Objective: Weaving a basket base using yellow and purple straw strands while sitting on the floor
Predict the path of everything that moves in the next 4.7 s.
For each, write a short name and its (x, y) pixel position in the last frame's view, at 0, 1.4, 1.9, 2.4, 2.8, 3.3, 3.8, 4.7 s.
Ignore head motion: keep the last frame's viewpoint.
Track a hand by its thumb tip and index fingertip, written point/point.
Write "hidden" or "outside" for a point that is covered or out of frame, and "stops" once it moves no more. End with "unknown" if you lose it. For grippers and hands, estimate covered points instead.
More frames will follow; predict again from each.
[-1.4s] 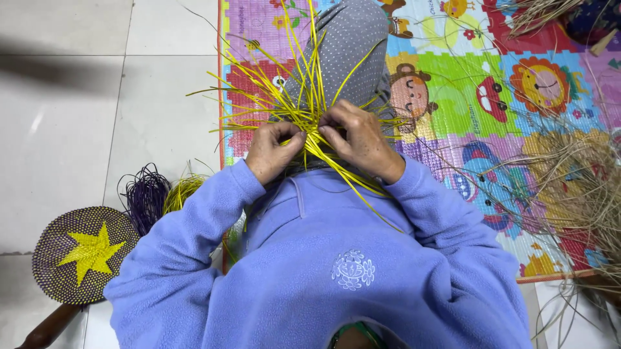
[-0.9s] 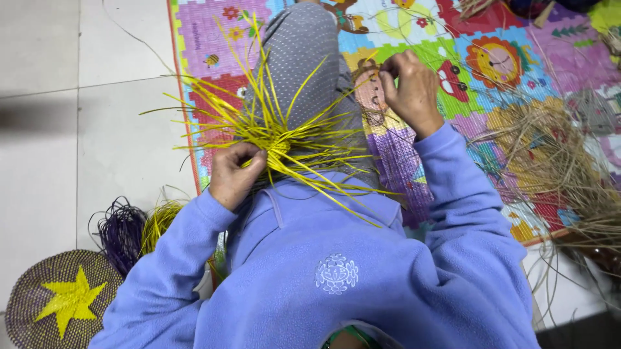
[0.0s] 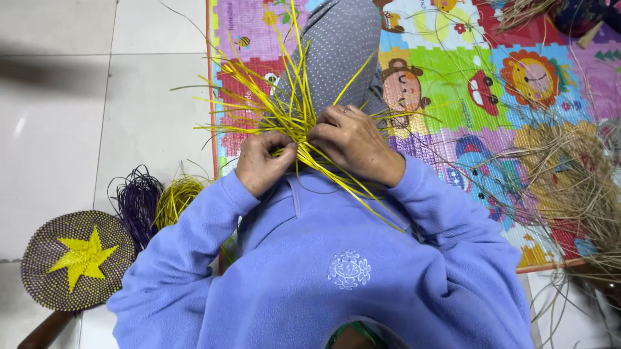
left hand: (292, 149)/(292, 150) (292, 146)/(298, 147) (300, 151)/(297, 154) (297, 143)/(298, 151) (301, 148)/(298, 145) (309, 147)/(309, 149) (306, 143)/(305, 149) (298, 140)/(299, 146)
right hand: (314, 140)/(314, 138) (307, 154)/(304, 153) (308, 146)/(301, 137) (310, 147)/(304, 149) (305, 140)/(305, 135) (319, 141)/(324, 133) (322, 142)/(326, 134) (311, 140)/(322, 141)

